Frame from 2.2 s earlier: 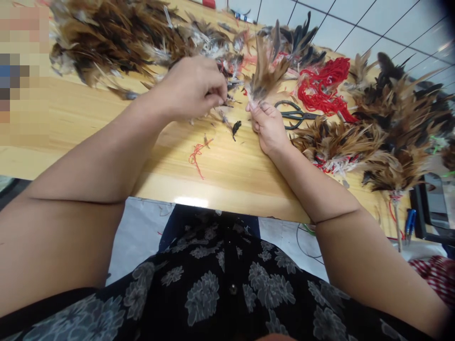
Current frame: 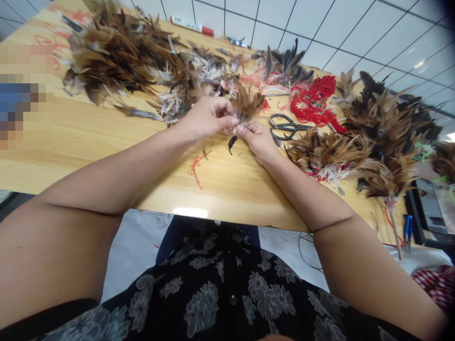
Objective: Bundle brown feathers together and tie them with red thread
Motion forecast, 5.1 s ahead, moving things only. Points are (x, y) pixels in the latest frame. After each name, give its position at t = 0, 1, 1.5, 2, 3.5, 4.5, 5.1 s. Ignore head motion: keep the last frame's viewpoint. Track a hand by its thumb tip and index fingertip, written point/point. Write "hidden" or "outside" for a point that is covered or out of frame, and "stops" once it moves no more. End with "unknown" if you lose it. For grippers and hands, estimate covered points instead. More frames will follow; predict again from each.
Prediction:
bundle of brown feathers: (246, 106) (243, 113) (228, 100) (228, 99) (233, 106) (224, 118) (223, 112)
left hand: (244, 124)/(230, 120) (243, 134)/(236, 129) (243, 116)/(227, 119) (247, 114)/(230, 123) unknown
right hand: (220, 119)/(234, 134) (231, 131)/(236, 140) (222, 123)/(228, 134) (220, 125)/(232, 135) (222, 129)/(232, 135) (229, 131)/(234, 143) (225, 133)/(234, 137)

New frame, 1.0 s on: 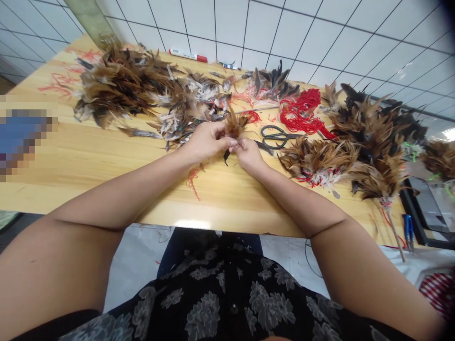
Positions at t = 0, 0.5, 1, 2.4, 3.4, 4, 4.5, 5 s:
bundle of brown feathers: (235, 127) (221, 116) (221, 115) (226, 121) (219, 133) (217, 127) (229, 125) (243, 112)
left hand: (237, 145)/(230, 141) (236, 129)/(221, 133) (240, 127)/(224, 136) unknown
right hand: (227, 143)/(231, 151) (217, 137)/(223, 146) (215, 139)/(227, 147) (217, 142)/(227, 147) (224, 143)/(229, 154) (219, 146)/(229, 149) (226, 136)/(231, 148) (232, 122)/(242, 139)

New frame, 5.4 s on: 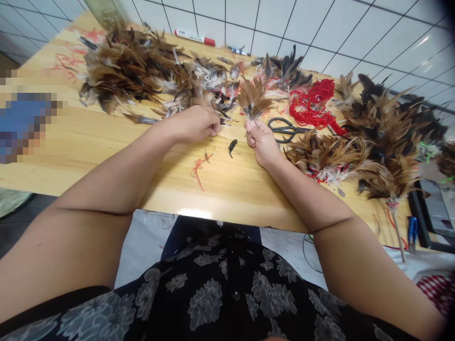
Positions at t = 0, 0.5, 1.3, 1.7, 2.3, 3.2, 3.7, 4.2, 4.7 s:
bundle of brown feathers: (252, 101) (248, 103) (243, 108) (242, 107) (241, 108) (231, 113) (230, 116) (233, 114) (238, 107)
left hand: (213, 132)/(214, 135) (236, 121)/(226, 113) (243, 115)/(223, 108) (245, 118)/(225, 111) (246, 119)/(226, 112) (249, 128)/(234, 127) (254, 131)/(233, 132) (252, 133)/(239, 121) (257, 89)/(261, 90)
right hand: (240, 112)/(249, 130) (238, 118)/(246, 132) (232, 117)/(238, 133) (225, 119)/(236, 132) (231, 122)/(239, 134) (227, 126)/(236, 139) (222, 130)/(231, 142) (230, 124)/(237, 136) (232, 117)/(239, 132)

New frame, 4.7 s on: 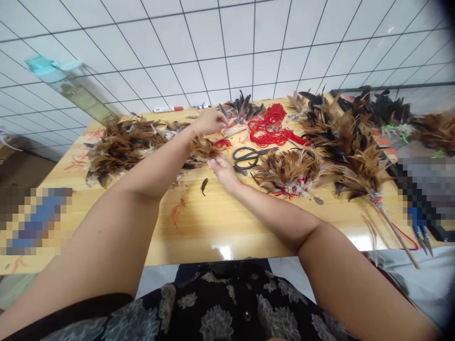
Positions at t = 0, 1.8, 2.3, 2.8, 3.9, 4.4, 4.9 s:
bundle of brown feathers: (204, 150) (215, 142) (216, 142) (219, 135) (224, 133) (226, 130) (207, 146)
piece of red thread: (227, 124) (212, 155) (213, 156) (214, 150) (218, 155) (208, 148) (210, 157)
left hand: (220, 129)/(225, 128) (210, 162)/(205, 158) (213, 163)/(202, 160) unknown
right hand: (202, 158)/(211, 168) (211, 150)/(221, 160) (212, 149)/(222, 158) (215, 138)/(224, 152) (216, 136)/(224, 150) (222, 137)/(227, 147) (204, 152)/(215, 160)

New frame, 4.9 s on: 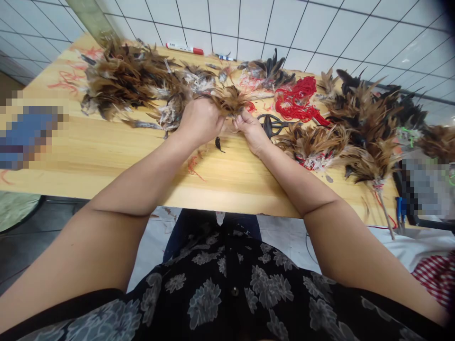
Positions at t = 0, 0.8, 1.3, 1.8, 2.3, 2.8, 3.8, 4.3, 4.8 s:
bundle of brown feathers: (232, 102) (243, 99) (232, 128) (232, 96) (237, 131) (238, 87) (239, 94) (236, 100) (235, 100)
left hand: (223, 119)/(220, 120) (217, 115)/(211, 119) (229, 120)/(225, 126) unknown
right hand: (226, 109)/(236, 122) (239, 105)/(244, 117) (239, 128)/(241, 132) (231, 103)/(241, 117) (242, 126)/(236, 128) (235, 100)/(245, 116) (230, 121)/(241, 121) (226, 131)/(238, 124) (222, 120)/(236, 126)

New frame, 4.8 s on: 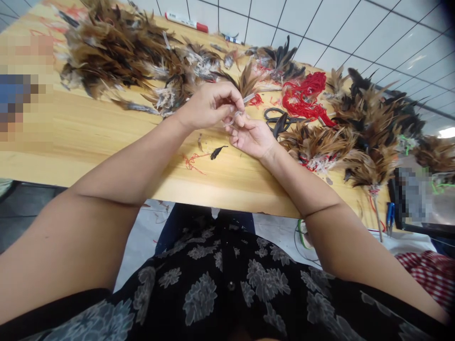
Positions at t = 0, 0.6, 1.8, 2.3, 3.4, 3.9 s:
bundle of brown feathers: (243, 89) (241, 91) (249, 92) (246, 97) (238, 105) (237, 109)
piece of red thread: (237, 114) (237, 117) (239, 113) (237, 112) (231, 106) (240, 114)
left hand: (240, 108)/(236, 111) (248, 107)/(238, 113) (241, 111)/(238, 112) (245, 113)/(237, 103) (241, 107)/(229, 102) (243, 117)/(235, 114)

